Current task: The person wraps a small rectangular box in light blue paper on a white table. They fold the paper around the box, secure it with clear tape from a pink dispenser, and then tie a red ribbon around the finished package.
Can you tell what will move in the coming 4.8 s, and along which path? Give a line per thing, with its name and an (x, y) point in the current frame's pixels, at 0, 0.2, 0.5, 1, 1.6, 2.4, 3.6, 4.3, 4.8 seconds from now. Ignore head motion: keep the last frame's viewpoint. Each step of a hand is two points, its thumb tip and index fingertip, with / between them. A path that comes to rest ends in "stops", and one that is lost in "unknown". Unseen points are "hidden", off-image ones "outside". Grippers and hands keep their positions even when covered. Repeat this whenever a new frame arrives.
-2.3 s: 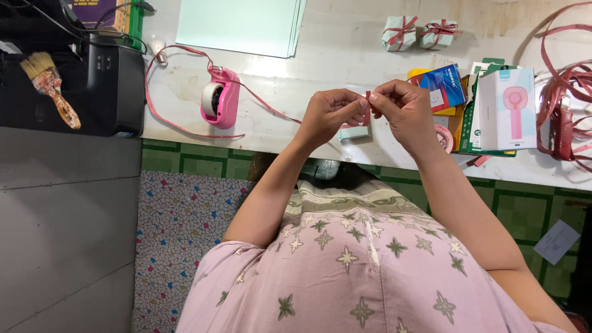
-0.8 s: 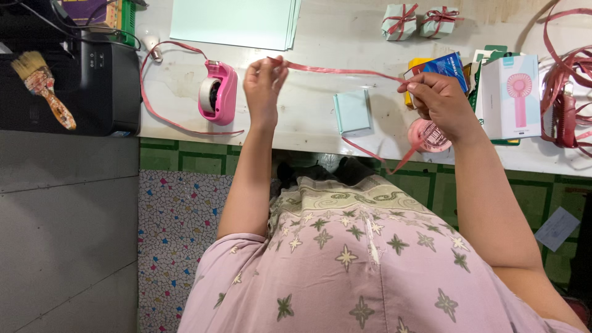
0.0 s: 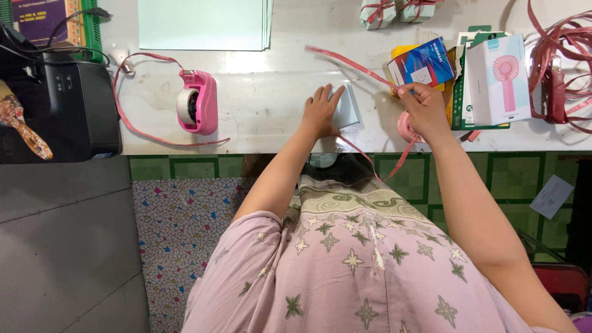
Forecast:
small box wrapped in light blue paper: (343, 107) (342, 107) (335, 107) (331, 106) (333, 111) (328, 103) (340, 119) (337, 123) (327, 124)
length of red ribbon: (396, 89) (394, 91) (386, 95) (360, 121) (356, 123) (358, 101) (367, 143) (374, 148) (371, 154)
left hand: (339, 136)/(343, 85) (342, 134)/(332, 83) (348, 130)/(311, 90) (349, 129)/(309, 90) (351, 133)/(311, 102) (302, 90)/(310, 96) (323, 121)/(321, 111) (319, 127)/(318, 117) (304, 127)/(305, 126)
right hand: (401, 92)/(395, 95) (399, 94)/(394, 96) (387, 95)/(384, 97) (359, 117)/(356, 118) (349, 114)/(352, 125) (358, 115)/(357, 99) (364, 123)/(355, 121) (354, 125)/(363, 125) (349, 132)/(357, 110)

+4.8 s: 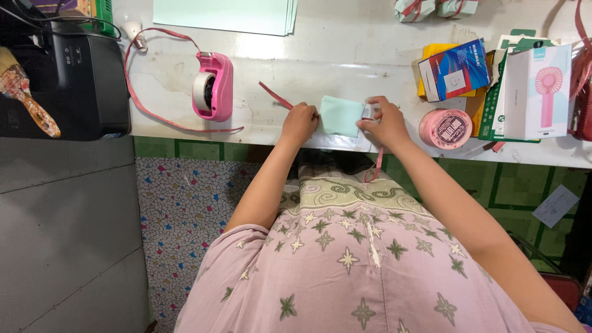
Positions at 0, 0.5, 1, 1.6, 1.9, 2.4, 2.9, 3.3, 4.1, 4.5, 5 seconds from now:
length of red ribbon: (380, 151) (384, 168) (379, 163) (371, 120) (372, 121) (377, 133) (367, 128) (360, 131) (359, 132) (371, 120) (340, 97)
left hand: (314, 117)/(314, 116) (319, 119)/(317, 119) (309, 122)/(307, 121) (302, 121)/(293, 120) (318, 111)/(316, 118) (325, 108)/(334, 110) (336, 124)/(341, 109) (356, 125)/(358, 114) (344, 118)/(348, 109) (317, 126)/(329, 116) (321, 126)/(332, 114)
right hand: (360, 126)/(371, 104) (350, 138)/(348, 115) (354, 137)/(352, 114) (377, 126)/(379, 94) (381, 128)/(381, 108) (371, 128)/(367, 105) (366, 125)/(364, 104) (349, 119)/(348, 100) (355, 123)/(353, 114) (380, 123)/(368, 119) (374, 126)/(365, 113)

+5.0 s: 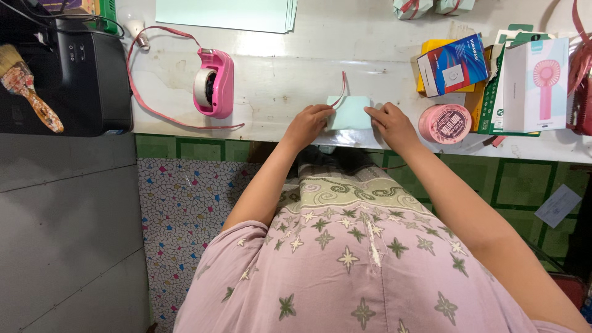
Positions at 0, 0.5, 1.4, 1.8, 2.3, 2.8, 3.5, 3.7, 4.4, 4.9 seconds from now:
small box wrapped in light blue paper: (350, 113) (354, 99) (350, 117) (348, 118) (349, 110) (352, 112) (351, 116) stops
length of red ribbon: (340, 94) (358, 115) (357, 142) (328, 106) (322, 112) (327, 117) (381, 110) (377, 113) (381, 112) (379, 119)
left hand: (322, 124)/(333, 112) (331, 101)/(331, 96) (320, 112)/(318, 109) (321, 140)/(321, 135) (324, 135)/(320, 134) (325, 116)/(321, 117) (302, 111)/(302, 110) (290, 109)/(294, 104) (328, 111)/(322, 115) (338, 98)/(351, 107)
right hand: (374, 123)/(366, 110) (379, 98)/(380, 89) (375, 116)/(377, 104) (355, 142)/(358, 104) (356, 133)/(362, 98) (359, 134)/(360, 98) (398, 116)/(401, 106) (404, 124)/(406, 111) (397, 115)/(390, 106) (374, 110)/(367, 111)

